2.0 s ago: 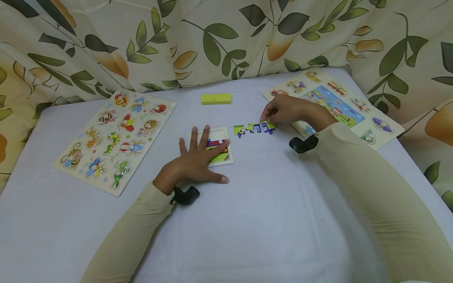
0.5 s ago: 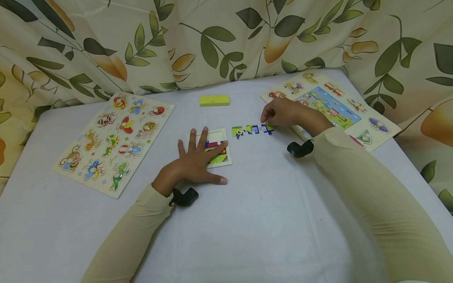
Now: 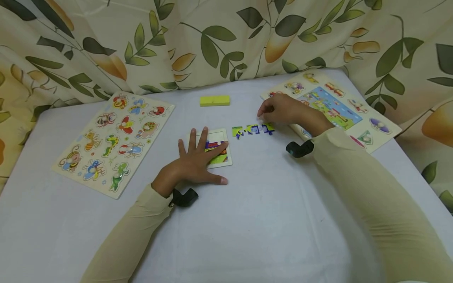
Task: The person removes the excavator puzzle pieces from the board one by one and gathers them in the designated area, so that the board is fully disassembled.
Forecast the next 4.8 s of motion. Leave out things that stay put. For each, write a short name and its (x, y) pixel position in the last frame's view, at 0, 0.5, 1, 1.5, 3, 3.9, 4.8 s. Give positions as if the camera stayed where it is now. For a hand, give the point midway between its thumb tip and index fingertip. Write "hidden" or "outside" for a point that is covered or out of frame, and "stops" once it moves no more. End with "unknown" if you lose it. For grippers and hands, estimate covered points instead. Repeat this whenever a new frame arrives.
left hand: (235, 160) (236, 161) (226, 161) (220, 164) stops
right hand: (269, 118) (263, 117) (254, 119) (241, 125) (207, 138) (202, 144) (203, 145)

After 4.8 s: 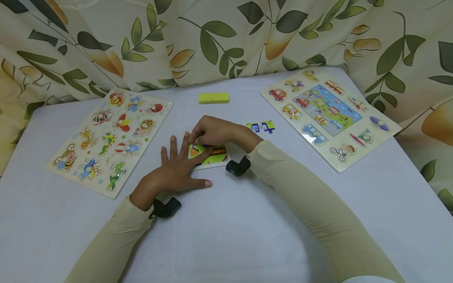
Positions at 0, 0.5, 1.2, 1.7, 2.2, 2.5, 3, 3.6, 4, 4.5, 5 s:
green and orange puzzle piece: (196, 149) (195, 149) (196, 149) (196, 149) (195, 148) (195, 144) (205, 141) (220, 140) (229, 141) (237, 143) (241, 143)
right hand: (202, 143) (201, 143) (202, 144) (201, 145) (198, 143) (198, 138) (209, 135) (223, 133) (233, 134) (240, 137) (243, 137)

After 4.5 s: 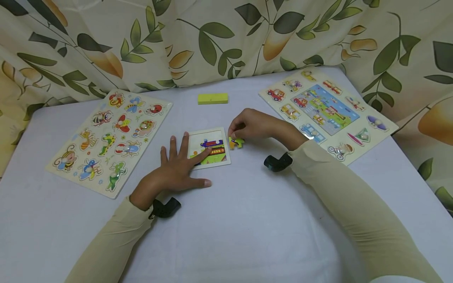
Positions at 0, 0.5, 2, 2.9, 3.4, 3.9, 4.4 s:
right hand: (239, 137) (242, 137) (240, 133) (232, 129) (222, 130) (212, 133) (211, 136)

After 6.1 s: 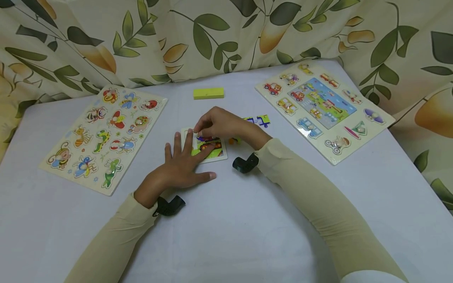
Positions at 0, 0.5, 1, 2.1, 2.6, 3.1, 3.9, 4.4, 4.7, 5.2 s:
purple excavator body puzzle piece: (203, 140) (203, 140) (207, 135) (223, 131) (229, 130) (234, 132) (249, 135) stops
right hand: (206, 134) (206, 137) (208, 128) (226, 122) (234, 124) (240, 126) (255, 129) (258, 130) (258, 130) (255, 125)

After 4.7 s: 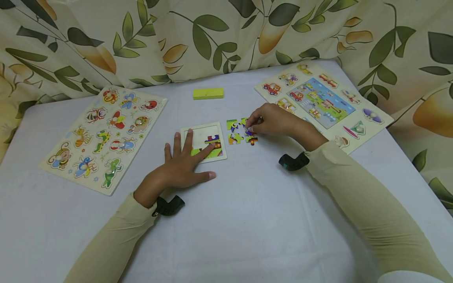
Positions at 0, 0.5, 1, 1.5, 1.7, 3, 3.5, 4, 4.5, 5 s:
right hand: (257, 130) (254, 125) (247, 122) (237, 123) (233, 124) (215, 132) (212, 135) (212, 135) (214, 138) (216, 139)

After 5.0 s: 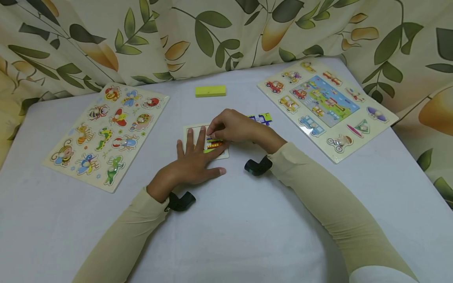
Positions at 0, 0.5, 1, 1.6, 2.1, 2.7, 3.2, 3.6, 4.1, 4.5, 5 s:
pink striped excavator puzzle piece: (214, 139) (215, 139) (216, 132) (228, 130) (241, 129) (257, 129) (267, 130) stops
right hand: (219, 137) (217, 137) (218, 127) (231, 125) (244, 123) (261, 124) (272, 124) (273, 127) (272, 126) (274, 124) (272, 118)

